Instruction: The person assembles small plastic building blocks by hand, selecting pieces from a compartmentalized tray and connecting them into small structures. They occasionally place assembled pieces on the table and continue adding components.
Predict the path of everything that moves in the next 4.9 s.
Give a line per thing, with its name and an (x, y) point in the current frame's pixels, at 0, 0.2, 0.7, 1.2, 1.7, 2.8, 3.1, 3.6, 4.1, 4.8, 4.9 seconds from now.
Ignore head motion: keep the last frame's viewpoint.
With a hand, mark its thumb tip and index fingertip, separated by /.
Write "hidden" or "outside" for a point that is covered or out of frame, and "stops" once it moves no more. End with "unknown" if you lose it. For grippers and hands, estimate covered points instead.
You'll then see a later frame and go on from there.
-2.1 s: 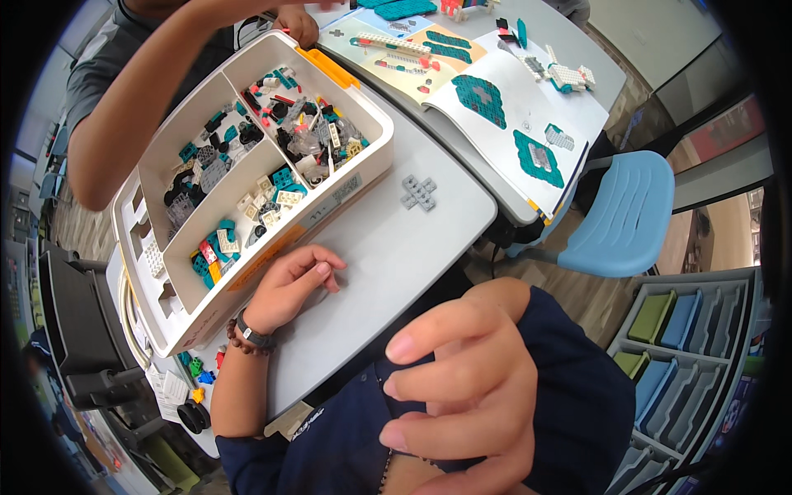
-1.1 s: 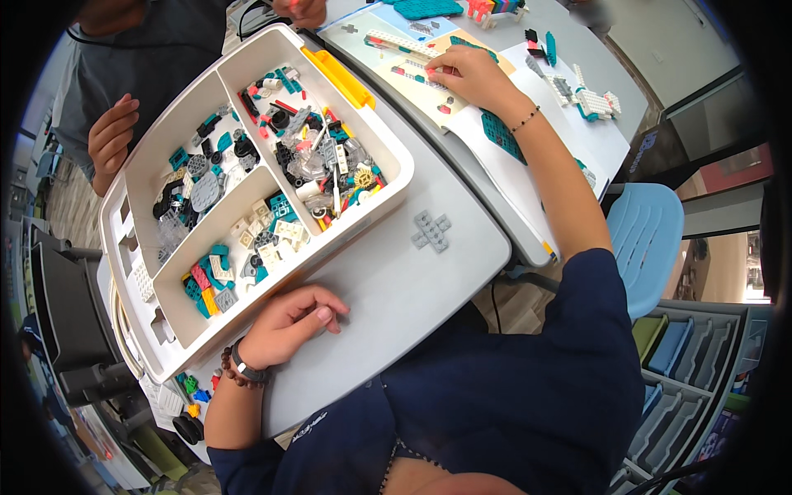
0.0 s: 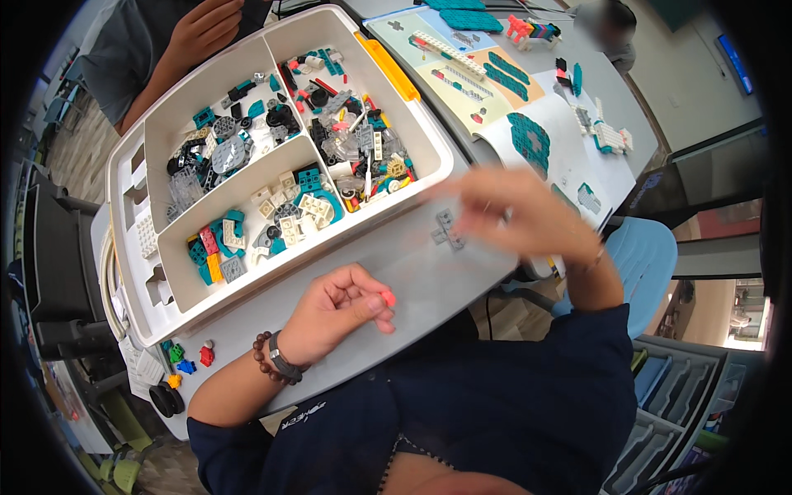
small coral brick: (389, 299) (376, 290) (370, 291) (328, 315) (317, 327) (323, 315) (333, 302) (359, 287) (357, 291) (339, 277) (340, 274)
small coral brick: (455, 231) (460, 228) (474, 219) (347, 305) (349, 305) (355, 299) (351, 295) (364, 286) (364, 289) stops
left hand: (377, 300)/(381, 296) (369, 288)/(376, 284) (371, 291)/(384, 282) (363, 296)/(365, 278) (361, 297)/(354, 273) (360, 294)/(366, 268) (361, 288)/(368, 263) (354, 295)/(359, 270) (360, 298)/(363, 277) (363, 303)/(366, 286) (363, 302)/(369, 286)
right hand: (470, 219)/(447, 193) (512, 130)/(496, 119) (473, 222)/(465, 202) (385, 274)/(370, 240) (389, 281)/(377, 249) (391, 286)/(377, 265) (383, 278)/(372, 266) (374, 288)/(367, 279) (378, 289)/(367, 255) (384, 301)/(366, 281) (386, 303)/(368, 280)

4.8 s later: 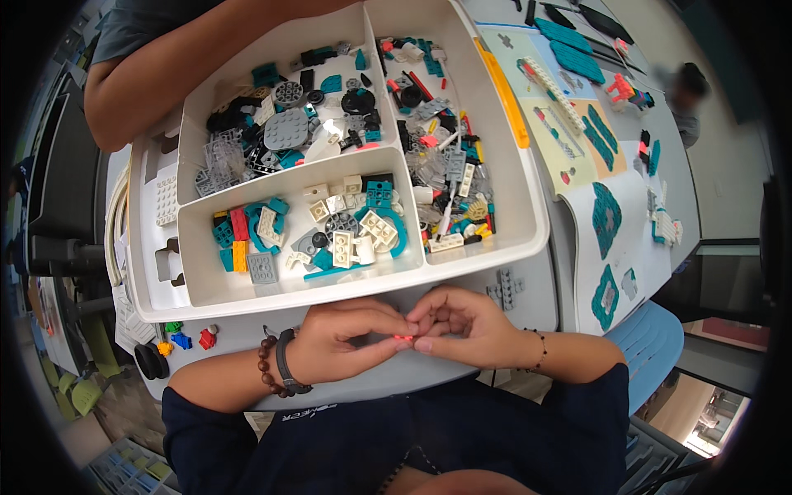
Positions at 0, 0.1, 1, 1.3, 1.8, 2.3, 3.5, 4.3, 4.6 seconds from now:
small round black piece: (319, 240) (319, 240) (319, 240) (319, 240) (319, 240) (327, 236) (594, 155) (578, 161) (579, 161)
left hand: (400, 344)/(410, 329) (401, 343)/(412, 330) (408, 357)/(424, 341) (413, 352)/(423, 345) (414, 351)/(425, 341) (415, 346)/(420, 335) (399, 335)/(405, 322) stops
right hand: (422, 347)/(408, 320) (424, 349)/(410, 320) (435, 358)/(420, 330) (443, 361)/(432, 330) (462, 381)/(463, 362) (335, 228)/(342, 216) (593, 163)/(593, 162) (583, 176)/(587, 176) (586, 174)/(588, 174)

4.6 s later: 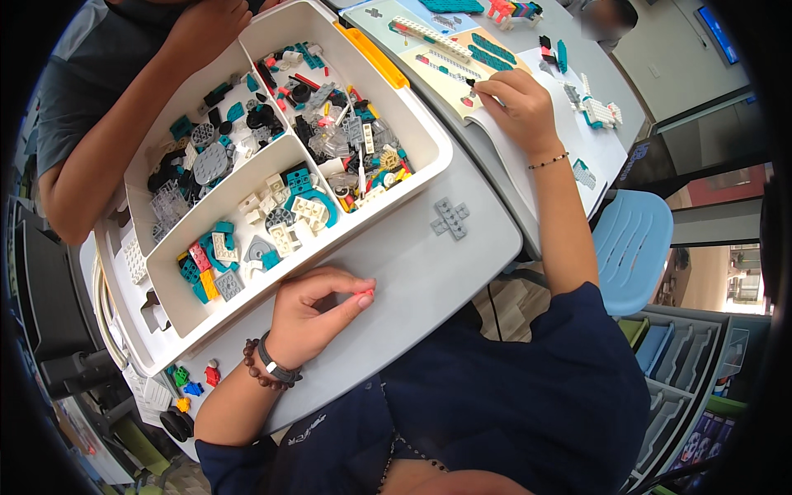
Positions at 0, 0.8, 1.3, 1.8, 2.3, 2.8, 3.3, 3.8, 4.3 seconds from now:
small coral brick: (370, 292) (366, 290) (365, 288) (382, 307) (335, 299) (370, 417) (388, 431) (388, 441) (384, 452)
small coral brick: (372, 293) (370, 292) (370, 289) (386, 307) (342, 301) (376, 416) (394, 430) (394, 440) (396, 449)
small round black piece: (470, 82) (475, 78) (480, 73) (485, 67) (467, 192) (374, 384) (381, 411) (391, 428) (406, 443)
left hand: (367, 302)/(369, 288) (366, 301)/(368, 289) (362, 297)/(366, 285) (378, 315)/(383, 300) (314, 309)/(334, 275) (354, 416)/(373, 451) (375, 430)/(383, 456) (382, 439)/(386, 461) (384, 436)/(400, 473)
right hand: (484, 91)/(485, 89) (485, 87)/(486, 84) (491, 78)/(487, 69) (489, 74)/(487, 66) (475, 196)/(473, 170) (370, 381)/(382, 388) (373, 405)/(377, 416) (365, 416)/(378, 429) (388, 451)/(384, 444)

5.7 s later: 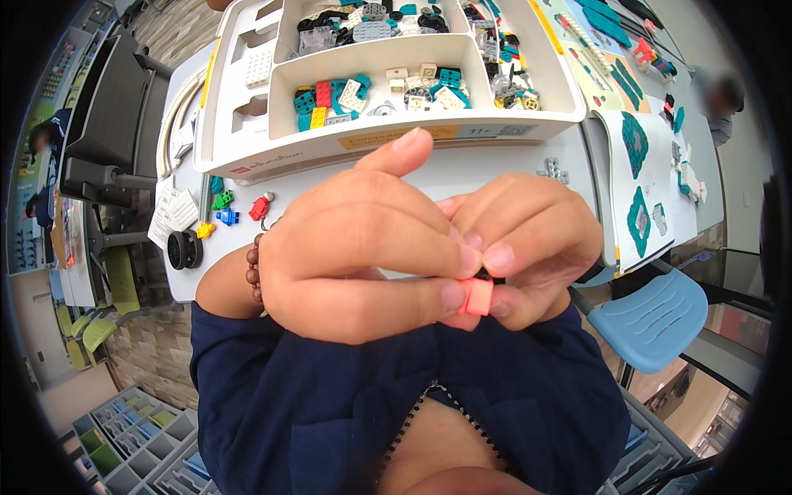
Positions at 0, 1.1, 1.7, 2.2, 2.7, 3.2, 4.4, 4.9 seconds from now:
small coral brick: (468, 297) (464, 294) (475, 294) (466, 268) (466, 199) (565, 85) (432, 204) (427, 213)
small coral brick: (480, 297) (477, 296) (486, 298) (477, 271) (479, 200) (571, 89) (436, 213) (433, 218)
small round black piece: (490, 277) (483, 273) (469, 269) (482, 246) hidden hidden (444, 208) (436, 208)
left hand: (445, 290)/(434, 302) (473, 290)/(461, 252) (466, 310)/(447, 307) (455, 250)/(461, 223) (464, 212)/(457, 180) (563, 61)/(551, 86) (426, 207)/(452, 205) (424, 223)/(440, 213)
right hand: (466, 299)/(490, 266) (463, 291)/(480, 254) (463, 303)/(476, 260) (465, 274)/(486, 230) (467, 230)/(485, 183) (588, 92)/(566, 88) (640, 119)/(635, 100) (663, 362)/(704, 331)

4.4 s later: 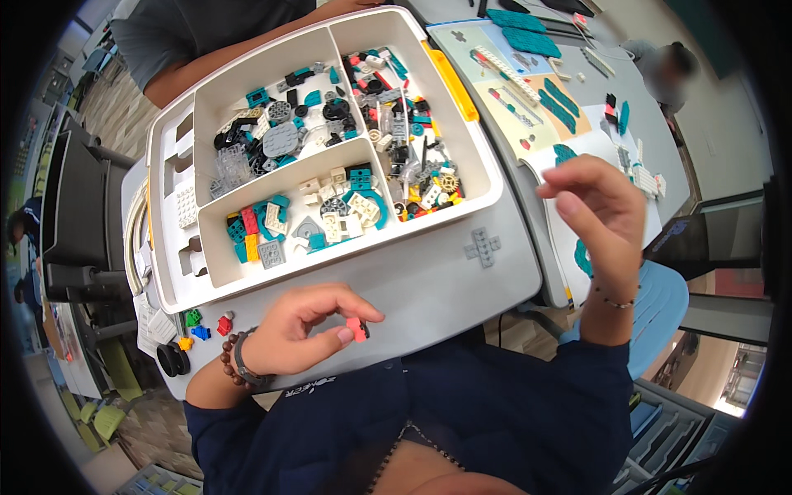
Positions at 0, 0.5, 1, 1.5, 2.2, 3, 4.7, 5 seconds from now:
small coral brick: (354, 327) (361, 318) (350, 317) (353, 313) (339, 309) (361, 303) (338, 304) (344, 297)
small coral brick: (359, 334) (367, 321) (356, 317) (358, 313) (341, 315) (365, 306) (340, 311) (344, 305)
small round black piece: (365, 328) (368, 312) (356, 310) (352, 307) (336, 304) (359, 293) (337, 297) (338, 296)
left hand: (349, 331)/(372, 323) (358, 329)/(373, 314) (346, 332)/(364, 308) (348, 318)/(364, 307) (333, 316)/(341, 299) (358, 306)/(373, 290) (330, 307)/(341, 289) (335, 302)/(345, 285)
right hand: (558, 196)/(553, 171) (528, 484)/(562, 475) (525, 433)/(567, 404) (547, 410)/(576, 372) (574, 434)/(579, 456) (489, 452)/outside (654, 308)/(671, 316) (615, 243)/(635, 246)

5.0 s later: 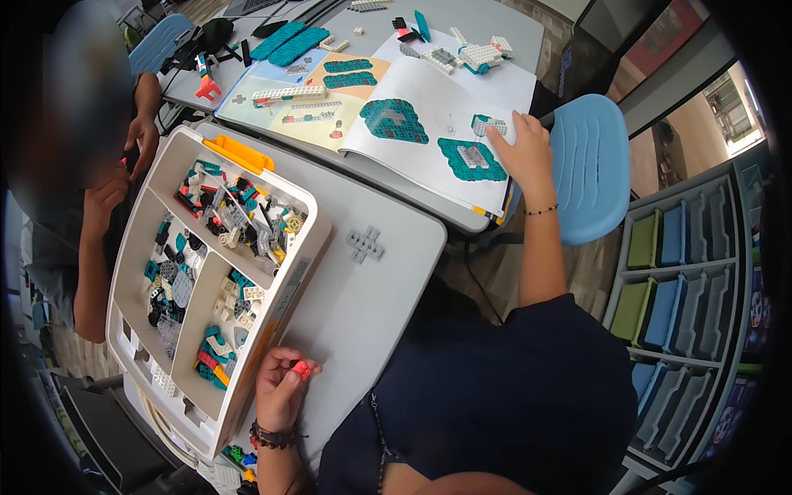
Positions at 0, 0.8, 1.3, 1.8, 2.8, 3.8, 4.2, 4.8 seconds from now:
small coral brick: (299, 368) (304, 370) (315, 363) (320, 366) (323, 373) (316, 381) (314, 374) (313, 368)
small coral brick: (304, 372) (310, 373) (319, 362) (324, 366) (326, 372) (320, 377) (318, 372) (317, 365)
small round black piece: (295, 369) (296, 365) (311, 355) (317, 359) (321, 366) (315, 374) (312, 368) (310, 361)
left hand: (295, 376)/(295, 358) (299, 375)/(298, 356) (310, 370)/(313, 349) (312, 367)/(317, 360) (317, 377)/(314, 375) (310, 384)/(311, 376) (309, 381)/(306, 372) (307, 371)/(307, 365)
right hand: (491, 130)/(515, 114) (488, 134)/(511, 122) (496, 134)/(517, 113) (497, 127)/(509, 103) (281, 194)/(283, 222) (284, 127)/(254, 162) (325, 100)/(286, 140) (348, 253)/(333, 259)

